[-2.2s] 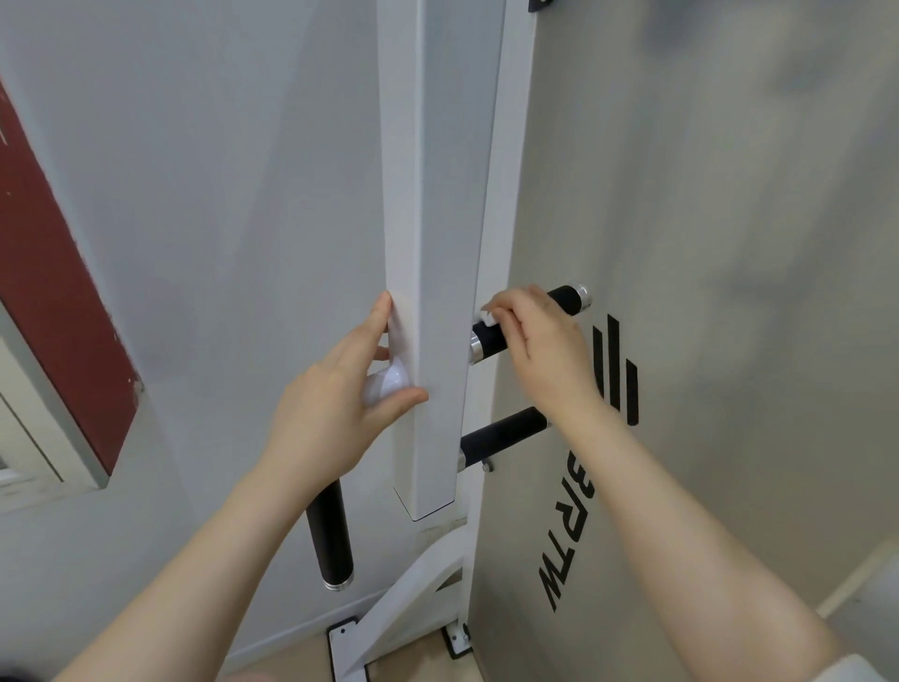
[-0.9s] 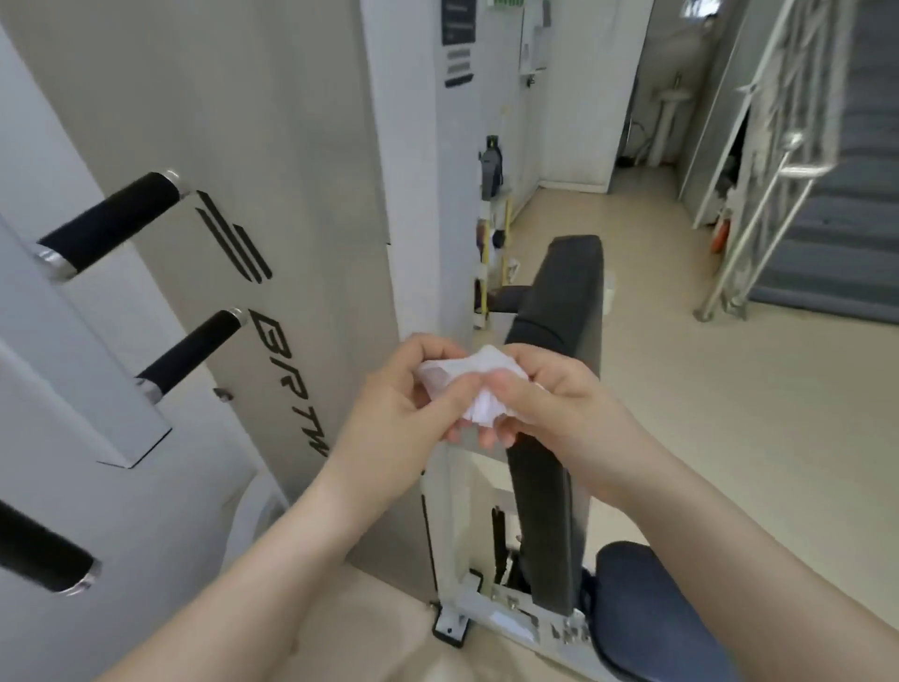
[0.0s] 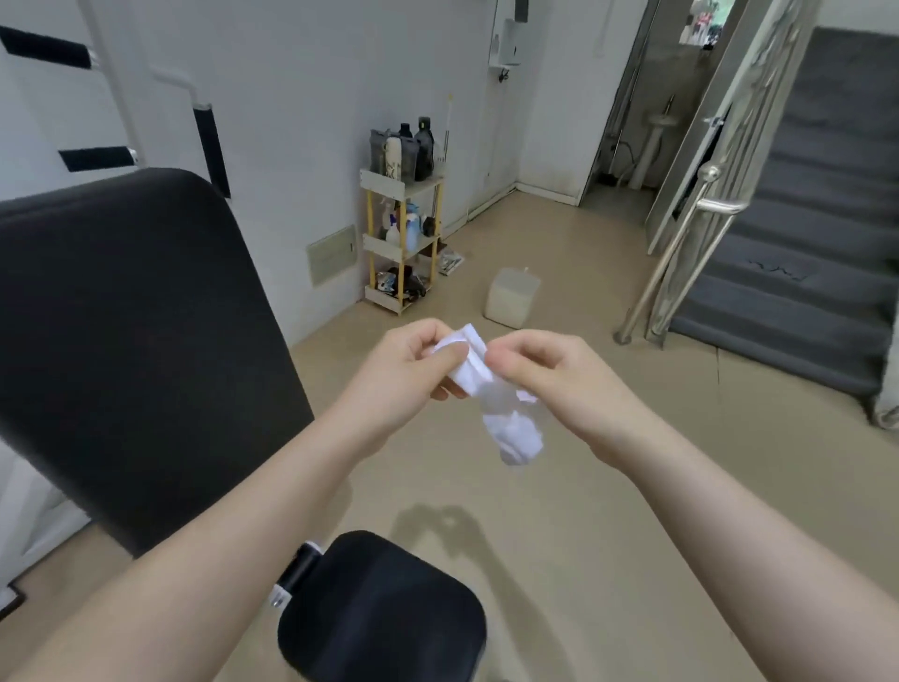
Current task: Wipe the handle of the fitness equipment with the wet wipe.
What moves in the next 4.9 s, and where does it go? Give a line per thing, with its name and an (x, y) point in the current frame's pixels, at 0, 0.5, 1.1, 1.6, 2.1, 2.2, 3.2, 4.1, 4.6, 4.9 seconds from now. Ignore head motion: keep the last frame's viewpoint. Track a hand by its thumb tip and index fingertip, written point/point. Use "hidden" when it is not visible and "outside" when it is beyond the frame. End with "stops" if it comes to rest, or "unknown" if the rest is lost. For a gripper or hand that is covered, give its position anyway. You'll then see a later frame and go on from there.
white wet wipe: (492, 394) (508, 238) (401, 185) (280, 150) (221, 141) (230, 168) (219, 124) (232, 176) (227, 139) (196, 123)
left hand: (461, 349)/(466, 362) (508, 220)/(507, 233) (375, 192)/(394, 184) (246, 136)/(254, 134) (205, 113)/(192, 106) (206, 115)/(190, 107) (204, 115)/(185, 101) (203, 118)/(192, 108) (180, 119)/(190, 116) (175, 118)/(191, 121)
right hand: (480, 344)/(472, 368) (509, 230)/(503, 254) (402, 184)/(408, 173) (278, 147)/(273, 145) (215, 134)/(195, 126) (223, 161)/(207, 157) (212, 123)/(205, 107) (223, 174)/(218, 161) (219, 138)/(219, 123) (208, 130)/(201, 130)

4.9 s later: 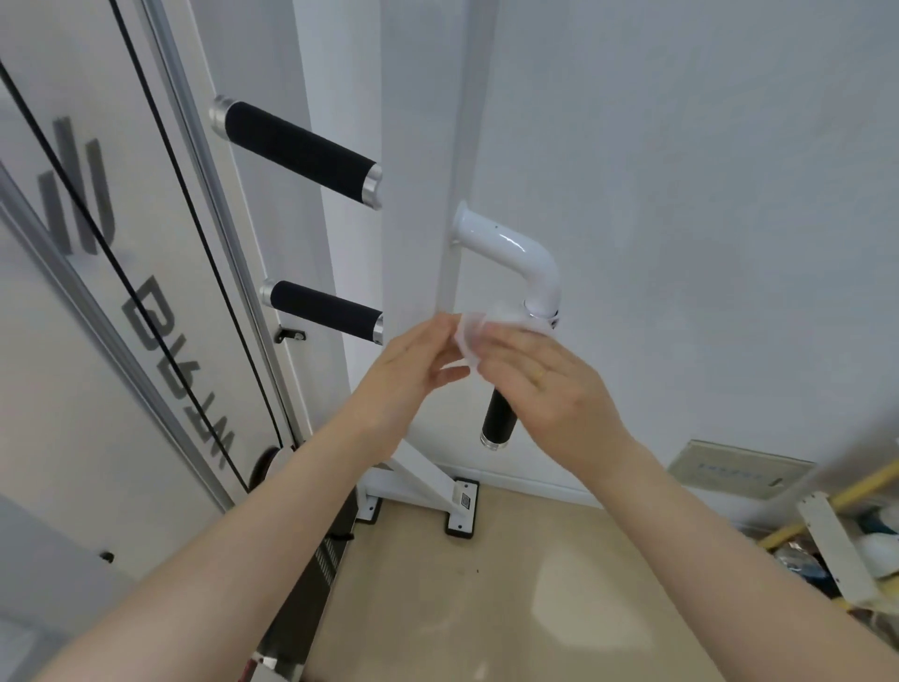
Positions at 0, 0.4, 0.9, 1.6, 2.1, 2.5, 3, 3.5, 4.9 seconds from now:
white wet wipe: (485, 335) (524, 295) (511, 363) (536, 454) (535, 378) (548, 353) (535, 341) (516, 402) (574, 307)
left hand: (450, 315)/(490, 323) (451, 325)/(488, 322) (476, 321)/(502, 312) (499, 325)/(528, 308) (521, 345)/(490, 318) (522, 343)/(505, 314) (525, 331)/(523, 318) (523, 330)/(527, 317) (479, 307)/(510, 304)
right hand: (498, 355)/(481, 352) (538, 326)/(525, 317) (534, 378)/(529, 379) (552, 439)/(526, 443) (525, 354)/(498, 353) (547, 349)/(528, 334) (531, 350)/(530, 314) (512, 403)/(508, 364) (585, 342)/(569, 307)

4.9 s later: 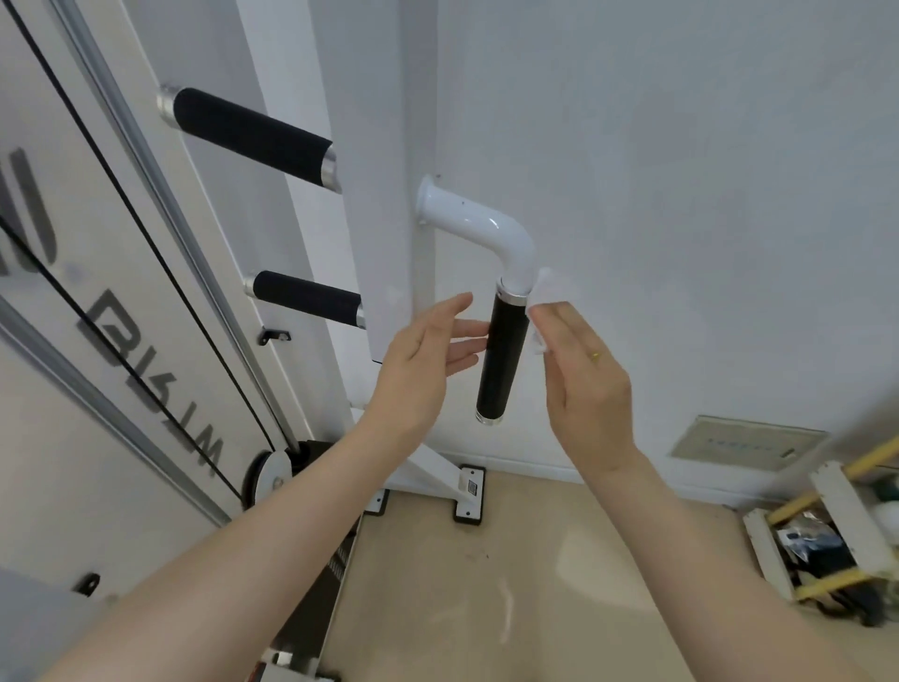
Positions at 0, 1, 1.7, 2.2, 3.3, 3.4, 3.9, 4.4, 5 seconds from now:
white wet wipe: (545, 298) hidden (266, 277) (265, 274) hidden hidden (277, 290) (274, 324) (303, 325)
left hand: (442, 303)/(478, 297) (369, 339)/(398, 330) (218, 314)/(234, 278) (227, 299)/(243, 266) (239, 312)/(255, 268) (238, 314)/(252, 270) (240, 313)/(258, 270) (234, 327)/(254, 272) (225, 324)/(245, 270)
right hand: (559, 335)/(538, 298) (509, 415)/(494, 397) (271, 315)/(268, 265) (279, 325)/(285, 291) (359, 348)/(367, 304) (320, 326)/(331, 290) (319, 340)/(293, 297) (281, 317)/(278, 296) (286, 348)/(274, 312)

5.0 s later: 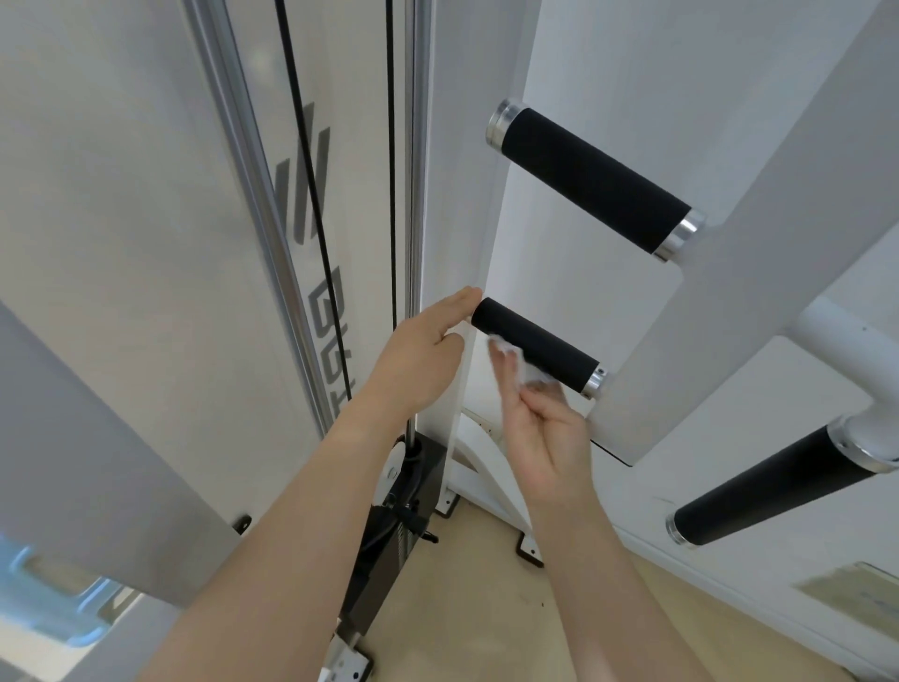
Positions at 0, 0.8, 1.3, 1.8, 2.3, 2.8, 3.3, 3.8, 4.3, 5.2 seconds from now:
white wet wipe: (523, 364) (558, 386) (540, 342) (522, 297) hidden hidden hidden (509, 418) (541, 371) (477, 346)
left hand: (445, 339)/(476, 287) (449, 336)/(478, 285) (451, 337)/(482, 290) (451, 330)/(480, 292) (465, 300)/(482, 295) (454, 313)/(478, 279) (460, 319)/(482, 283) (458, 319)/(483, 281) (459, 323)/(484, 281) (443, 338)/(478, 293)
right hand: (498, 383)/(496, 341) (544, 379)/(552, 352) (573, 375)/(558, 301) (522, 352)/(512, 298) (481, 318)/(484, 297) (562, 376)/(561, 334) (539, 389)/(553, 339) (527, 410)/(512, 402) (541, 375)/(559, 346) (477, 352)/(487, 320)

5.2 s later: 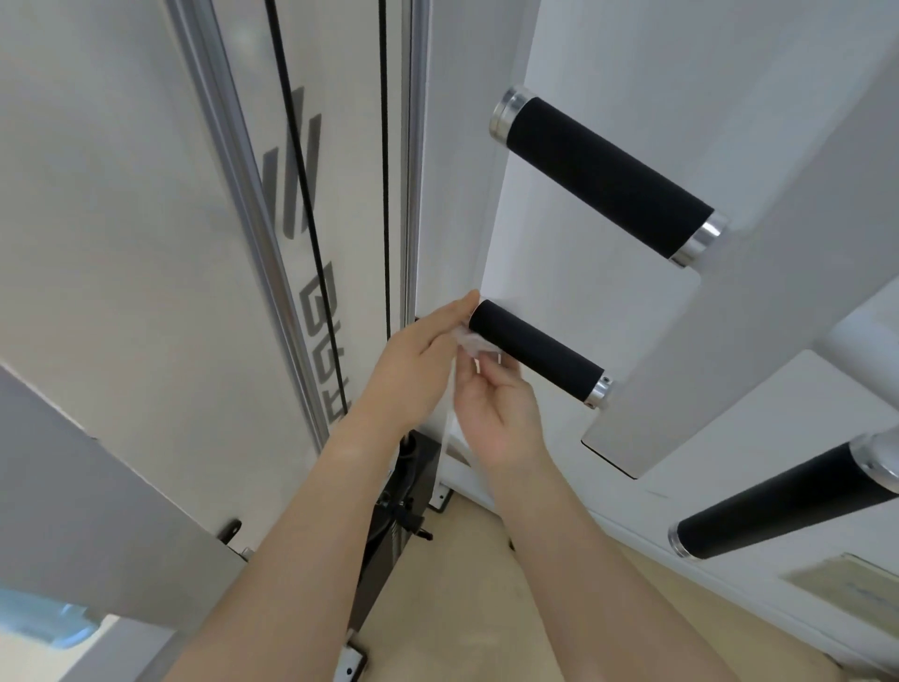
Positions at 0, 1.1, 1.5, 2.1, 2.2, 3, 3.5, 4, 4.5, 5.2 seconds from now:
white wet wipe: (478, 346) (484, 281) hidden hidden hidden hidden (528, 82) (534, 105) (556, 90) (574, 102)
left hand: (443, 337)/(479, 290) (448, 327)/(480, 287) (461, 329)/(492, 286) (467, 300)/(484, 278) (459, 306)/(478, 272) (487, 110)/(511, 77) (477, 155)/(533, 59) (485, 167)/(525, 74) (487, 185)/(525, 85) (480, 171)/(522, 84)
right hand: (478, 352)/(487, 318) (514, 329)/(501, 264) (549, 371)/(545, 334) (576, 372)/(563, 295) (586, 382)/(572, 308) (636, 84)/(602, 24) (491, 172)/(544, 81) (565, 205)/(555, 130) (597, 141)/(569, 84) (621, 168)/(608, 118)

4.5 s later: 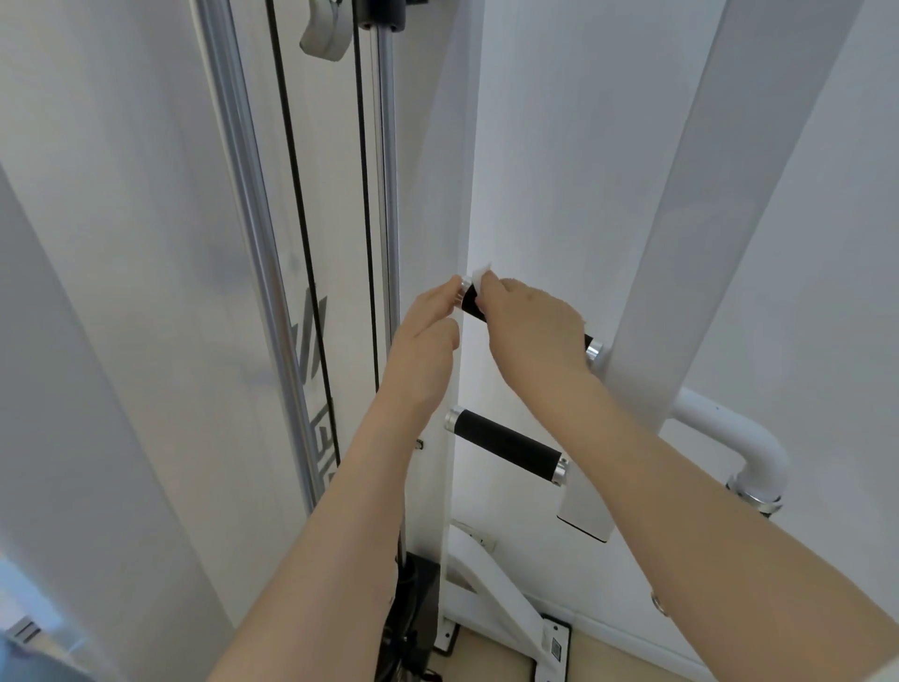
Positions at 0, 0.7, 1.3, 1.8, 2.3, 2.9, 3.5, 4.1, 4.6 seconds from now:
white wet wipe: (482, 277) (493, 284) (511, 305) (506, 297) (489, 305) (507, 335) (498, 324) (533, 348) (512, 345)
left hand: (446, 337)/(462, 276) (440, 328)/(460, 274) (440, 322)/(463, 274) (453, 291)/(473, 276) (461, 283)/(471, 284) (441, 312)/(465, 287) (452, 314)/(464, 277) (463, 288)/(463, 280) (450, 311)/(462, 281)
right hand: (512, 304)/(490, 272) (527, 321)/(517, 288) (546, 351)/(538, 315) (510, 342)/(499, 306) (509, 318)/(492, 302) (511, 345)/(514, 317) (496, 333)/(500, 320) (531, 345)/(545, 329) (507, 339)/(522, 324)

